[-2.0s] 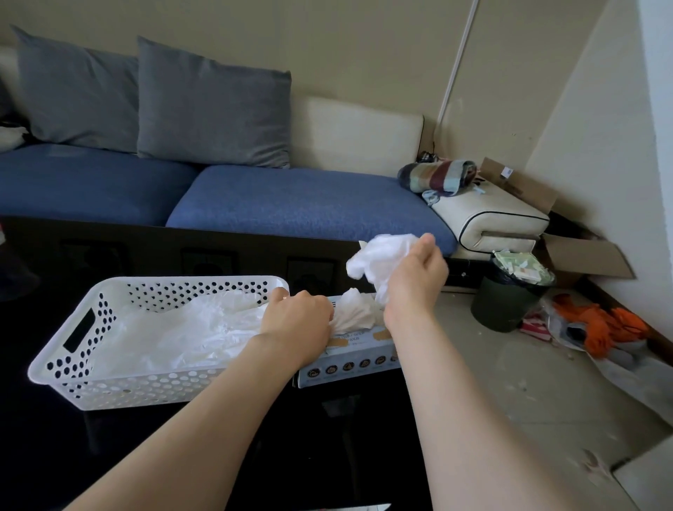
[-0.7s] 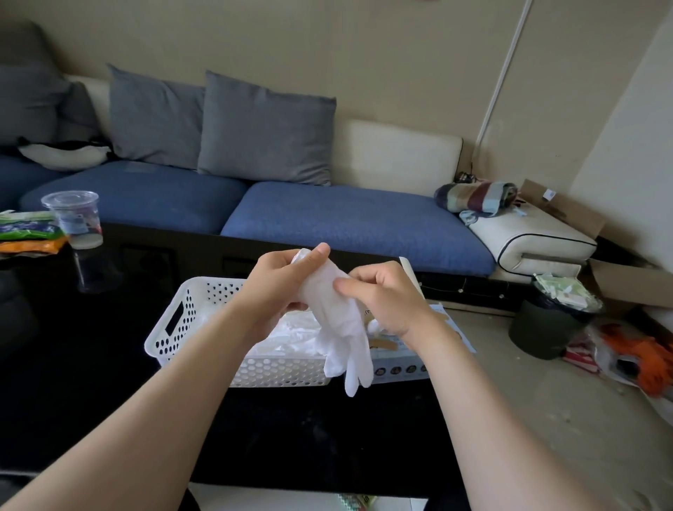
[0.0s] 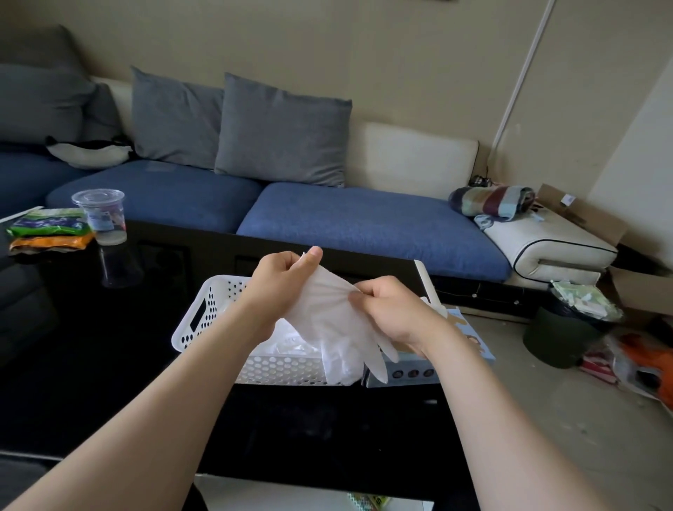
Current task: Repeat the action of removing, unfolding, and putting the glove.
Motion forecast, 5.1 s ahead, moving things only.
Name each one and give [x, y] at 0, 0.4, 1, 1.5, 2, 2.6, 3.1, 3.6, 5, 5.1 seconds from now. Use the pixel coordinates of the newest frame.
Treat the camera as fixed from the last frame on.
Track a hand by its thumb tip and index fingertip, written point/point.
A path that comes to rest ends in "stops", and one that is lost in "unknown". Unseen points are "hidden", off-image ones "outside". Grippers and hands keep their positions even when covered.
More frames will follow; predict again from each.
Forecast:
white disposable glove: [334, 321] [344, 335] [291, 325] [279, 327] [297, 324] [273, 323] stops
white disposable glove: [422, 317] [422, 317] [422, 317] [422, 317] [422, 317] [402, 323] [408, 334] [412, 325] [412, 286] [404, 290]
left hand: [319, 245]/[308, 275] [312, 271]/[307, 295] [248, 279]/[231, 290] [252, 298]/[257, 283] [273, 309]/[277, 303] [393, 333]/[387, 322] [405, 371]/[389, 338] [415, 348]/[384, 323] [370, 257]/[401, 277] [373, 252]/[395, 275]
right hand: [349, 292]/[338, 314] [360, 307]/[377, 326] [318, 278]/[332, 278] [292, 322]/[299, 288] [304, 322]/[311, 299] [420, 321]/[411, 308] [404, 325]/[415, 315] [425, 297]/[422, 308] [434, 258]/[453, 276] [421, 261]/[444, 279]

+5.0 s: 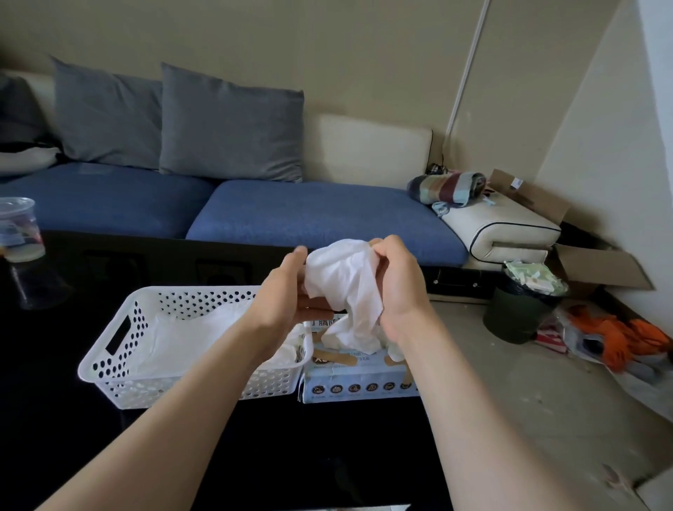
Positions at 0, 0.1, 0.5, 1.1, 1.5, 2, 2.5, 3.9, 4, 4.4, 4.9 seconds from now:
white disposable glove: [347, 282] [337, 288] [294, 317] [286, 316] [267, 342] [292, 334] [241, 327] [186, 334] [189, 336] [196, 343] [196, 343]
white disposable glove: hidden hidden hidden hidden hidden hidden [370, 323] [370, 323] [370, 323] [360, 326] [348, 330]
left hand: [304, 255]/[340, 273] [306, 249]/[333, 272] [289, 264]/[289, 276] [258, 260]/[264, 261] [275, 252]/[268, 266] [285, 290]/[289, 298] [229, 276]/[233, 274] [236, 351]/[232, 315] [237, 359]/[233, 316] [225, 311]/[232, 304] [319, 320]/[323, 316]
right hand: [368, 251]/[389, 268] [356, 255]/[380, 272] [288, 261]/[298, 292] [335, 285]/[334, 280] [285, 305]/[287, 303] [307, 294]/[298, 300] [285, 281]/[287, 289] [245, 359]/[241, 325] [246, 362]/[241, 330] [284, 297]/[285, 306] [339, 336]/[358, 308]

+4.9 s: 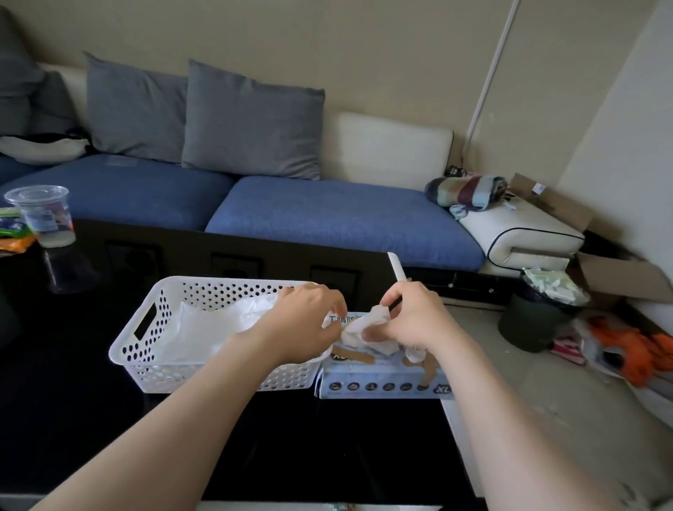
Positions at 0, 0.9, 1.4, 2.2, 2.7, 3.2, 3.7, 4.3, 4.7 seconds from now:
white disposable glove: [368, 329] [382, 310] [413, 272] [360, 304] [326, 306] [295, 339] [268, 339] [272, 336] [302, 331]
left hand: [342, 317]/[346, 314] [369, 323]/[357, 323] [357, 335]/[347, 344] [340, 269]/[345, 281] [302, 250]/[294, 272] [271, 277]/[258, 309] [246, 250]/[240, 266] [271, 248]/[265, 262] [266, 265]/[266, 261]
right hand: [361, 334]/[381, 308] [402, 273]/[407, 301] [471, 248]/[445, 262] [372, 249]/[356, 265] [327, 279]/[324, 295] [327, 296]/[321, 312] [255, 304]/[271, 302] [287, 306]/[286, 314] [329, 299]/[334, 310]

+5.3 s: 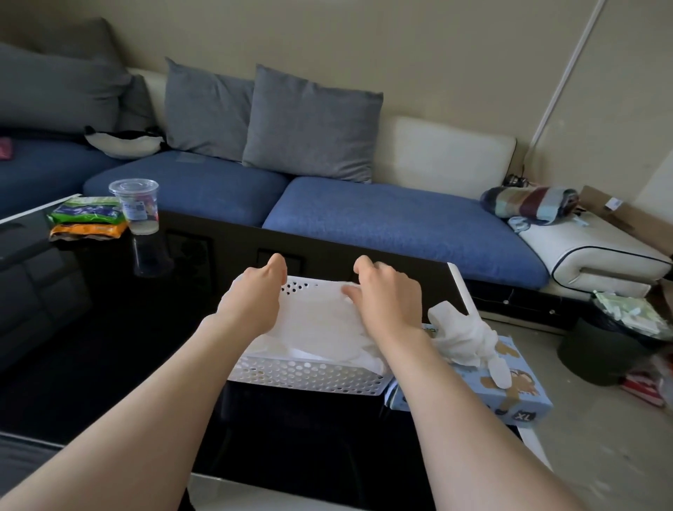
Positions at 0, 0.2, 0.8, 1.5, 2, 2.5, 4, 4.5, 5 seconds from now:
white disposable glove: [319, 325] [316, 329] [332, 330] [319, 331] [319, 331] [319, 331] hidden hidden hidden
white disposable glove: [461, 334] [461, 334] [461, 334] [456, 336] [462, 342] [472, 332] [397, 330] [392, 323] [389, 339]
left hand: [257, 293]/[274, 280] [250, 296]/[267, 289] [330, 340]/[322, 306] [383, 305]/[387, 308] [447, 331]/[447, 312] [438, 330]/[442, 308] [397, 264]/[393, 269] [362, 249]/[369, 267] [375, 270]/[377, 275]
right hand: [343, 281]/[363, 269] [348, 271]/[356, 261] [347, 357]/[340, 317] [468, 305]/[465, 311] [459, 318]/[448, 327] [476, 290]/[475, 302] [404, 267]/[396, 299] [414, 297]/[385, 294] [404, 304]/[377, 302]

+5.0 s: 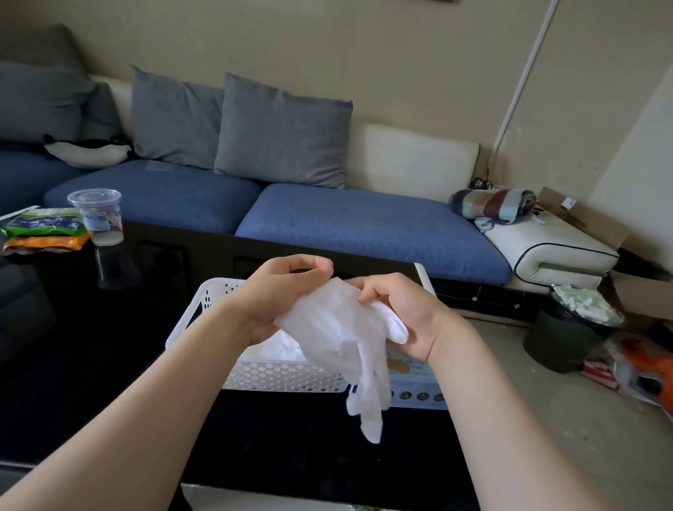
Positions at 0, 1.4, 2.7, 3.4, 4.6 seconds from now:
white disposable glove: [342, 335] [279, 329] stops
white disposable glove: hidden [421, 330] [402, 337] [418, 332] [428, 319]
left hand: [330, 271]/[334, 276] [223, 299]/[222, 288] [356, 311]/[361, 316] [392, 329]/[399, 327] [420, 337]/[401, 327]
right hand: [359, 302]/[334, 302] [315, 276]/[313, 268] [412, 316]/[418, 311] [438, 296]/[440, 319] [455, 287]/[457, 311]

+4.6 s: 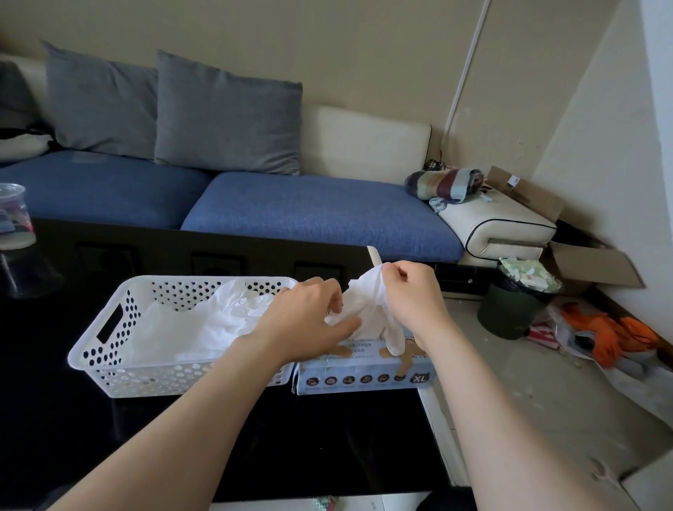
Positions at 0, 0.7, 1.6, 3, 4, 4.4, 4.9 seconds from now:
white disposable glove: [365, 300] [402, 270] [311, 287] [250, 319] [216, 325] [223, 324] [230, 325]
left hand: [358, 320]/[340, 311] [349, 328]/[366, 315] [285, 247]/[298, 254] [193, 262]/[195, 277] [162, 294]/[143, 274] [207, 324]/[202, 310] [226, 334]/[216, 299]
right hand: [393, 266]/[395, 290] [453, 233]/[430, 240] [320, 233]/[308, 259] [281, 278]/[278, 285] [242, 289]/[242, 280] [247, 322]/[231, 297] [247, 319]/[264, 308]

